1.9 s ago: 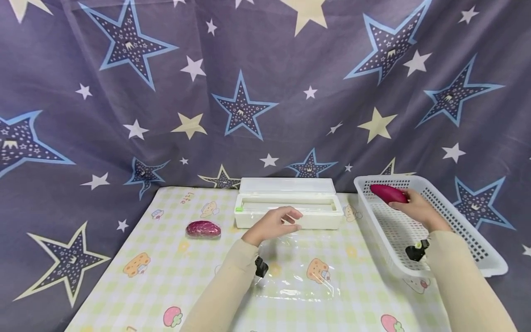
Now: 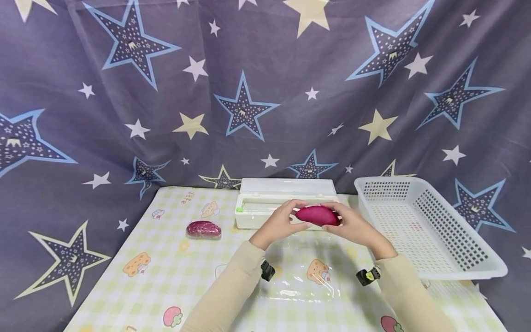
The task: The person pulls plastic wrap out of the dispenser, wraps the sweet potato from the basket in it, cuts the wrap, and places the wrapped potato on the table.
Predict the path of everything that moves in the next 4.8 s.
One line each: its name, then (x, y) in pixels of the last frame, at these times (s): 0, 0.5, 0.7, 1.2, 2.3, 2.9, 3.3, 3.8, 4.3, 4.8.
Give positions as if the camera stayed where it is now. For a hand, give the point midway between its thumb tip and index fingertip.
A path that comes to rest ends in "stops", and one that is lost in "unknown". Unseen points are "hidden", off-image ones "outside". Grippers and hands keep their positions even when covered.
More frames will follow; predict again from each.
purple sweet potato: (318, 216) (309, 217) (308, 218) (305, 227) (299, 257) (297, 269) (296, 272) stops
left hand: (302, 213) (297, 214) (295, 215) (290, 223) (285, 253) (281, 267) (280, 270) (280, 271) (270, 269) (260, 280)
right hand: (314, 216) (310, 217) (310, 219) (308, 227) (301, 259) (298, 271) (298, 273) (297, 271) (306, 272) (315, 288)

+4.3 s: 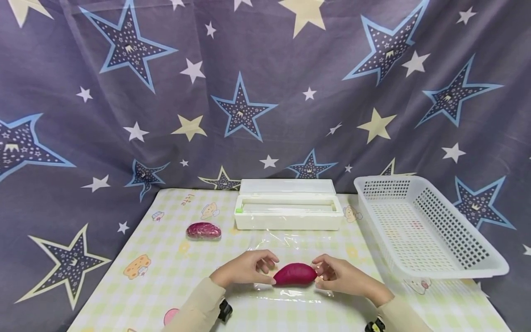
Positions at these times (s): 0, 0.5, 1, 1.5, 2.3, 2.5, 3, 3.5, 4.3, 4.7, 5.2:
purple sweet potato: (295, 274) (295, 274) (295, 274) (295, 274) (294, 273) (294, 272) (293, 264) (293, 255) stops
clear plastic wrap sheet: (294, 257) (294, 257) (294, 257) (295, 257) (293, 254) (293, 253) (292, 248) (291, 243) stops
left hand: (270, 270) (260, 281) (259, 295) (256, 287) (265, 272) (266, 268) (266, 256) (266, 247) (281, 249) (283, 254) (281, 256)
right hand: (306, 273) (315, 288) (316, 299) (314, 292) (308, 274) (307, 270) (305, 257) (305, 250) (304, 252) (304, 251) (310, 245)

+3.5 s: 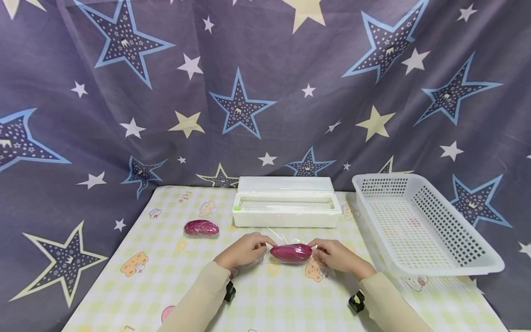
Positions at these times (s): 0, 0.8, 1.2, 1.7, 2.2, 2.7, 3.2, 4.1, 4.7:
purple sweet potato: (291, 253) (292, 253) (291, 253) (290, 254) (290, 256) (288, 255) (287, 252) (290, 245) (290, 239)
left hand: (264, 245) (279, 247) (281, 252) (279, 254) (280, 255) (280, 253) (271, 253) (281, 247) (281, 240)
right hand: (303, 248) (302, 249) (302, 249) (308, 243) (294, 246) (287, 255) (286, 251) (287, 241) (291, 237)

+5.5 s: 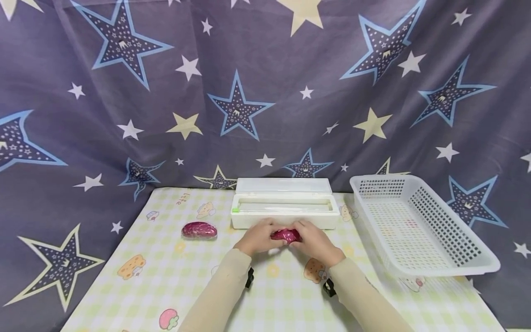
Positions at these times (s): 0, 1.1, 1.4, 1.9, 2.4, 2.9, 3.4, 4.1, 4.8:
left hand: (280, 234) (271, 231) (269, 231) (271, 232) (271, 231) (270, 230) (247, 207) (238, 210) (242, 210)
right hand: (283, 236) (283, 231) (283, 229) (292, 220) (319, 204) (324, 205) stops

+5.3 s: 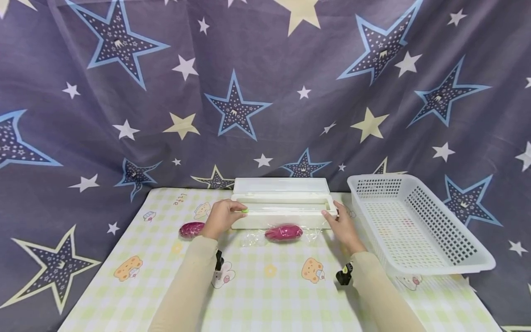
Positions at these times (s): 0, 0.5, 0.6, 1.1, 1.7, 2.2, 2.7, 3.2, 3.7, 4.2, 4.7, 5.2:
green cutter slider: (244, 210) (246, 211) (247, 211) (252, 211) (257, 210) (260, 210) (267, 211) (274, 211) (277, 211) (285, 210) (294, 211) (299, 210)
left hand: (240, 211) (241, 211) (242, 211) (245, 211) (247, 211) (254, 210) (261, 210) (267, 210) (270, 210) (279, 210) (288, 209) (292, 210)

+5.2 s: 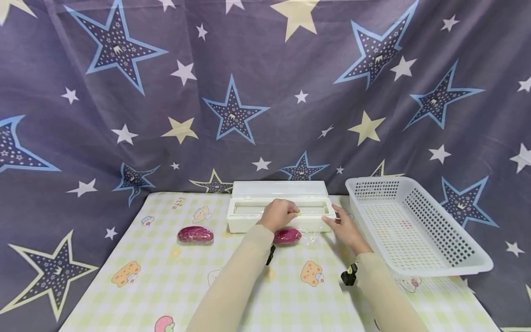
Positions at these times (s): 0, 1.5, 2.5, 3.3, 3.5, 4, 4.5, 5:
green cutter slider: (298, 213) (317, 213) (326, 213) (330, 212) stops
left hand: (291, 213) (310, 212) (315, 212) (316, 212) (316, 211) (295, 210) (275, 214) (272, 229)
right hand: (322, 209) (321, 209) (322, 209) (321, 208) (322, 207) (319, 208) (311, 211) (290, 228)

